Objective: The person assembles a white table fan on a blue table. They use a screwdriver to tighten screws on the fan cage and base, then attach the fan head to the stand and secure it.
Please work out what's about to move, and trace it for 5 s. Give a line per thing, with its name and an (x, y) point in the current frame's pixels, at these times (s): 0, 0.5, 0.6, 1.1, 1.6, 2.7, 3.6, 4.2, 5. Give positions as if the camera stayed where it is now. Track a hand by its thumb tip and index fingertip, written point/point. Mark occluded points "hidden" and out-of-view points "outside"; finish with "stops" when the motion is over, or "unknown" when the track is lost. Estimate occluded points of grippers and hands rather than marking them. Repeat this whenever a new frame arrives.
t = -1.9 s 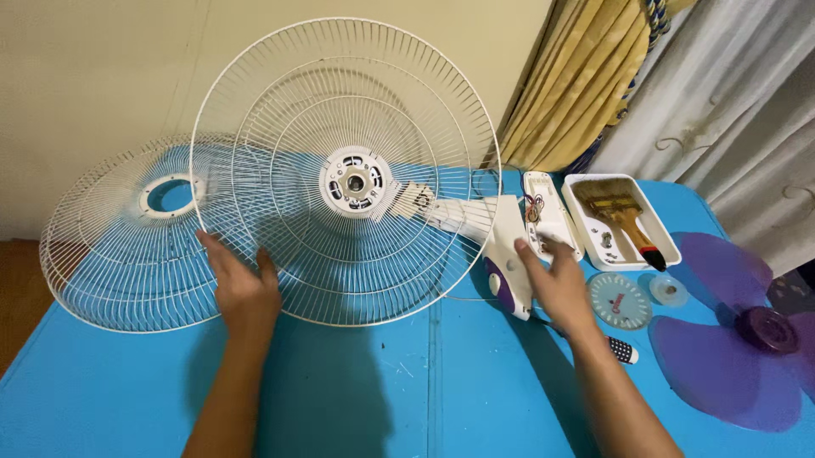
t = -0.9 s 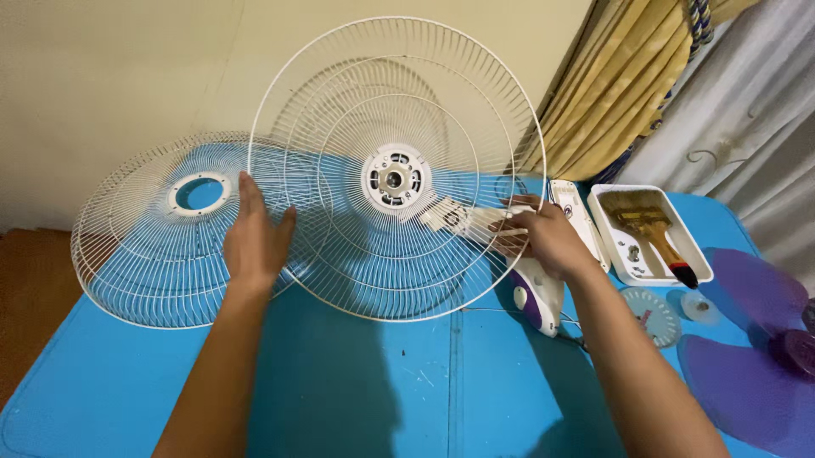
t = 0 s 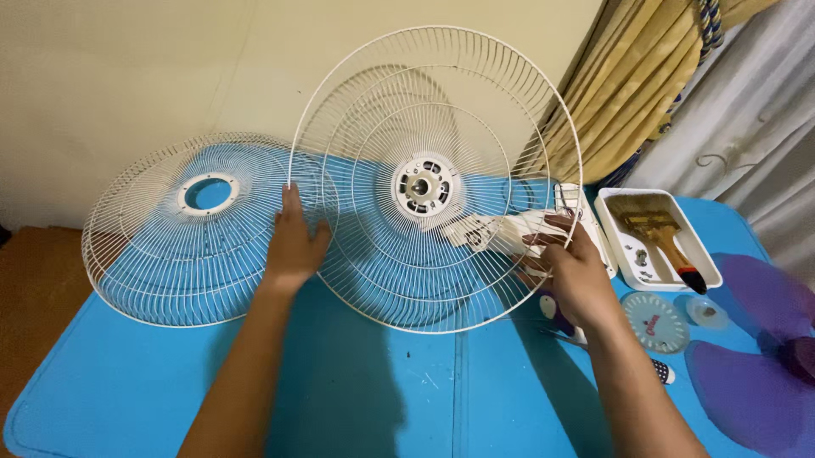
white fan head with rear wire cage: (430, 182) (446, 184) stops
white and purple fan stand: (560, 290) (560, 290) (560, 290) (560, 290) (560, 290) (589, 285) (565, 322) (551, 326) (549, 330)
left hand: (325, 225)/(289, 186) (337, 200)/(316, 163) (335, 205)/(312, 173) (322, 235)/(296, 211) (323, 235)/(292, 212) (486, 328)/(504, 294) (486, 316)/(502, 287) (495, 317)/(498, 293) (491, 310)/(497, 285)
right hand: (549, 250)/(544, 220) (540, 261)/(555, 227) (539, 261)/(554, 227) (533, 263)/(562, 235) (532, 261)/(562, 234) (552, 275)/(582, 255) (540, 334)/(539, 338) (486, 258)/(486, 240) (495, 280)/(502, 249)

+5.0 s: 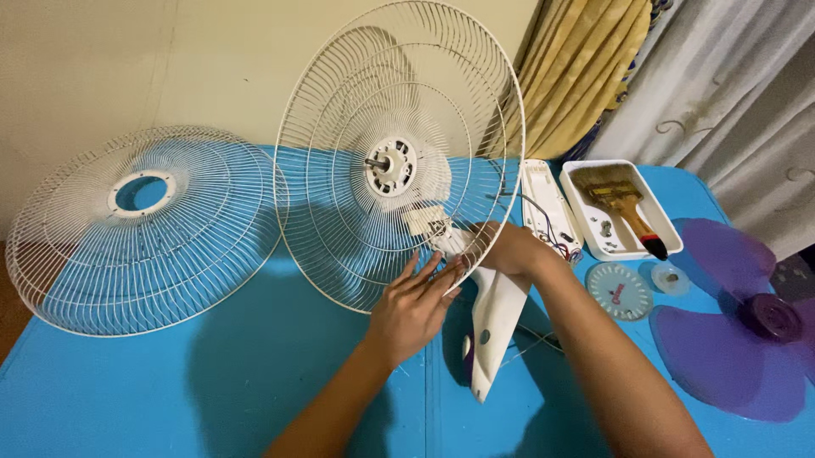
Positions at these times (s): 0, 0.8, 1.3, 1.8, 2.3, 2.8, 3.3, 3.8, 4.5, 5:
white and purple fan stand: (497, 313) (505, 330) (521, 321) (522, 328) (525, 345) (525, 345) (525, 345) (525, 345) (528, 348) (502, 360)
left hand: (454, 293)/(459, 267) (453, 284)/(458, 256) (453, 284)/(459, 258) (454, 285)/(459, 259) (453, 287)/(458, 264) (451, 307)/(444, 269) (434, 316)/(435, 282) (418, 304)/(427, 280) (405, 296)/(407, 280) (405, 292)/(405, 281)
right hand: (461, 260)/(467, 229) (473, 273)/(493, 231) (472, 270)/(477, 223) (468, 271)/(474, 228) (508, 202)/(494, 200) (543, 152)/(510, 126) (507, 171)/(531, 111) (512, 165)/(528, 107) (475, 303)/(480, 255) (462, 294)/(491, 263)

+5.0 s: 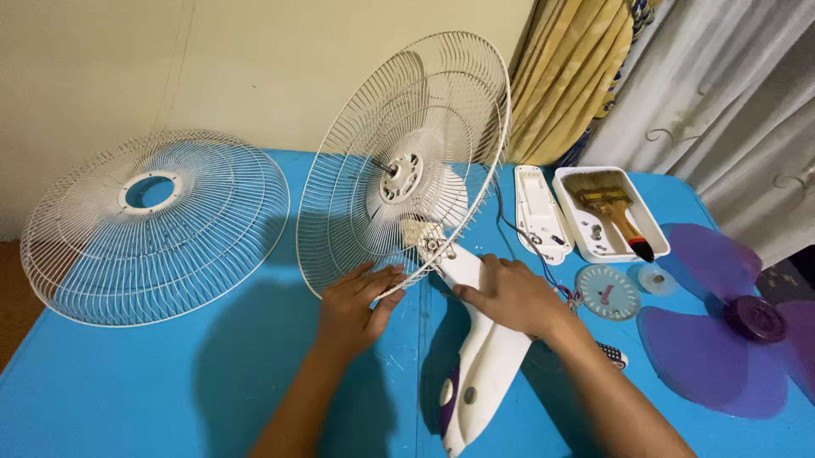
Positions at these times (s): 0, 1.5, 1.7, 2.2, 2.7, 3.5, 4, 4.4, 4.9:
white and purple fan stand: (490, 350) (416, 354) (415, 350) (436, 347) (464, 341) (445, 330) (442, 330) (443, 329) (452, 330)
left hand: (401, 288)/(402, 278) (392, 298)/(395, 272) (393, 301)/(397, 275) (389, 301)/(394, 274) (388, 299)/(393, 274) (383, 295)/(385, 281) stops
right hand: (456, 292)/(485, 264) (430, 287)/(448, 302) (429, 281)/(449, 303) (429, 280)/(437, 281) (437, 283)/(443, 267) (422, 272)/(430, 258) (440, 258)/(440, 271) (443, 255)/(432, 249) (443, 252)/(432, 254)

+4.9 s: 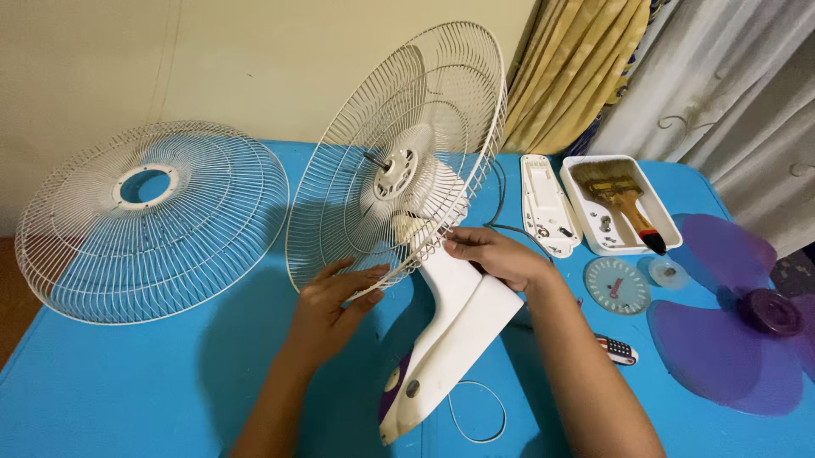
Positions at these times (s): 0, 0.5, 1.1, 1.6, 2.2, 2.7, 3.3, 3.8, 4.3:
metal bolt: (605, 223) (605, 223) (605, 223) (605, 223) (605, 223) (605, 223) (622, 207) (555, 253) (532, 264)
left hand: (380, 292)/(380, 280) (382, 291)/(384, 279) (384, 293)/(381, 282) (388, 294)/(377, 272) (554, 330)/(554, 314) (593, 269)/(591, 249) (585, 258)/(580, 236) (561, 255)/(559, 244) (536, 271)/(538, 254)
right hand: (445, 246)/(433, 247) (445, 248)/(436, 244) (446, 247)/(438, 242) (461, 255)/(457, 242) (601, 251)/(591, 242) (629, 227)/(627, 217) (629, 205)/(627, 206) (573, 261)/(570, 247) (560, 278)/(557, 260)

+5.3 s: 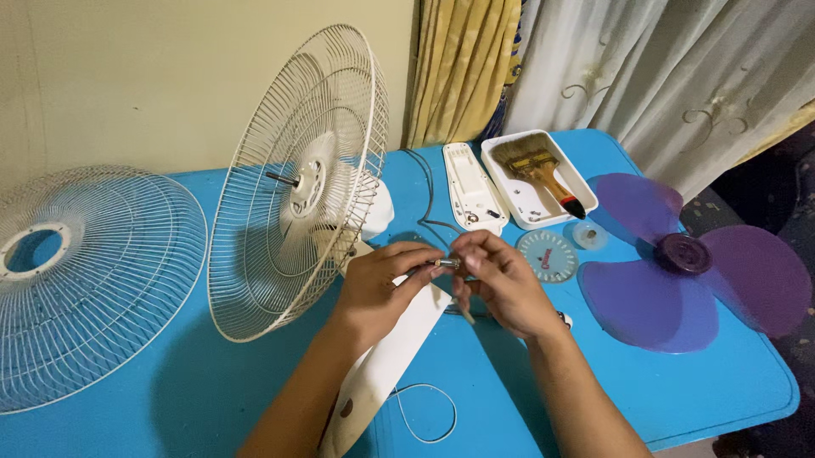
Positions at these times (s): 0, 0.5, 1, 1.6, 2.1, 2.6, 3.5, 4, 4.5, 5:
left hand: (438, 272)/(437, 256) (435, 272)/(437, 256) (433, 271)/(432, 253) (432, 272)/(432, 254) (431, 272)/(430, 255) (431, 274)/(430, 258) (430, 278)/(428, 261) (428, 279)/(426, 263) stops
right hand: (471, 258)/(457, 251) (465, 271)/(460, 250) (456, 273)/(456, 255) (454, 271)/(455, 251) (457, 263)/(448, 257) (465, 261)/(447, 258) (461, 258)/(442, 263) (454, 271)/(446, 260) (452, 259)/(439, 272) (463, 264)/(445, 261)

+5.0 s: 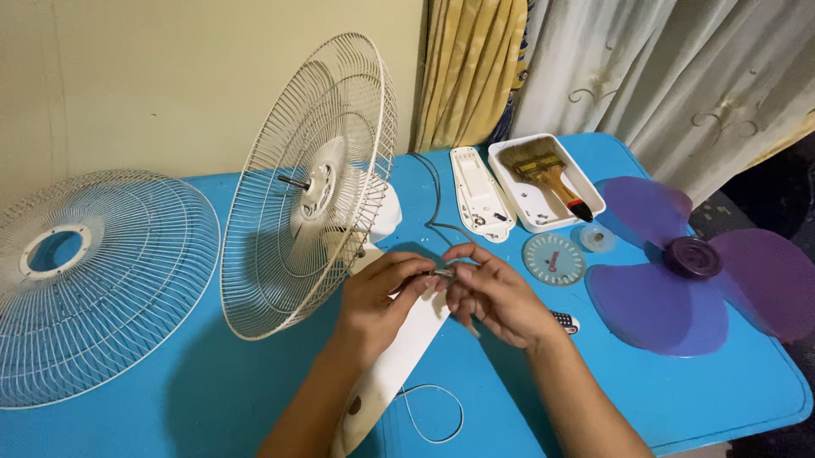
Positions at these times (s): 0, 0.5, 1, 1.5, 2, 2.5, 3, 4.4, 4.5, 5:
metal bolt: (443, 272) (442, 275) (443, 275) (443, 275) (441, 277) (435, 270) (390, 249) (360, 257) (361, 257) hidden
small metal nut: hidden hidden hidden hidden hidden (415, 277) (364, 316) (347, 316) (349, 316) hidden
left hand: (427, 283)/(428, 265) (429, 284)/(429, 267) (431, 286)/(431, 267) (431, 285)/(428, 266) (426, 286)/(428, 268) (425, 288)/(420, 270) (366, 324)/(368, 308) (353, 323)/(357, 310) (355, 323)/(357, 312) (345, 298)/(348, 286)
right hand: (467, 267)/(450, 264) (460, 262)/(446, 289) (466, 262)/(447, 272) (452, 280)/(452, 269) (466, 263)/(440, 277) (453, 267)/(447, 269) (401, 254)/(399, 237) (371, 280)/(362, 260) (371, 279)/(363, 260) (403, 267)/(397, 246)

